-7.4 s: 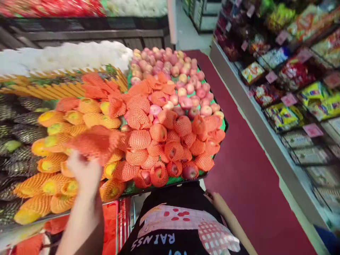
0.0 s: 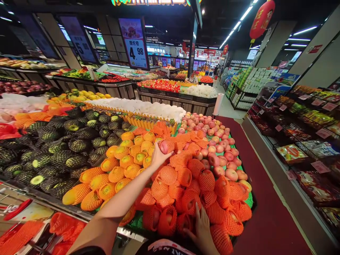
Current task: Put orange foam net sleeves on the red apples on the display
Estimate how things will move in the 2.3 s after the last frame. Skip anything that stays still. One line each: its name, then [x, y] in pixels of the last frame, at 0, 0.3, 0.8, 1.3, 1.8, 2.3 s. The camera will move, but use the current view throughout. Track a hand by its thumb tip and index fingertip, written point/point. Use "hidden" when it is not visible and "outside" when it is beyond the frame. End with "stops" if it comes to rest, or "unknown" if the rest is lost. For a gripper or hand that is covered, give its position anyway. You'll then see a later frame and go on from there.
bare red apple: [165, 147] [178, 136] [186, 142] hidden hidden hidden
orange foam net sleeve: hidden hidden hidden hidden [190, 228] [181, 254]
left hand: [173, 152]/[162, 141] [184, 138]/[176, 135] [182, 138]/[180, 139] [160, 143]/[158, 142] [187, 220]/[186, 208] [177, 228]/[175, 230]
right hand: [187, 226]/[196, 205] [191, 216]/[201, 201] [190, 213]/[198, 197] [191, 211]/[198, 197] [200, 228]/[198, 209] [193, 246]/[190, 230]

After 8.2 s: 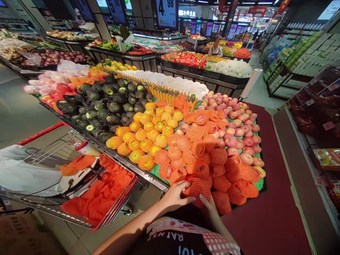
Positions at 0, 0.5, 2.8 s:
red apple in orange foam net: [197, 190] [180, 185] hidden
left hand: [194, 197]/[191, 191] [175, 200]/[183, 169] [184, 160]/[187, 153]

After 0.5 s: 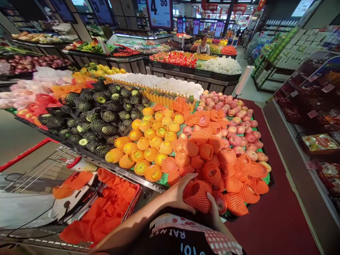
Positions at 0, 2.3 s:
left hand: [195, 214]/[197, 178] [198, 169]/[198, 160]

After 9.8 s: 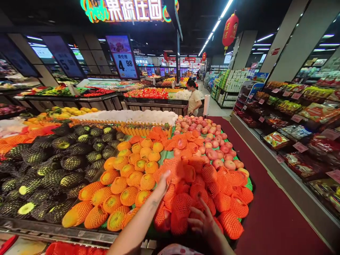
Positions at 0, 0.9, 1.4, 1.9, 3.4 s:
left hand: [171, 166]/[174, 166] [172, 158]/[168, 148] [171, 163]/[169, 160] [172, 163]/[167, 153] [195, 199]/[192, 197]
right hand: [211, 219]/[198, 198] [211, 200]/[200, 192] [208, 203]/[196, 196] [214, 208]/[200, 200] [212, 211]/[203, 209]

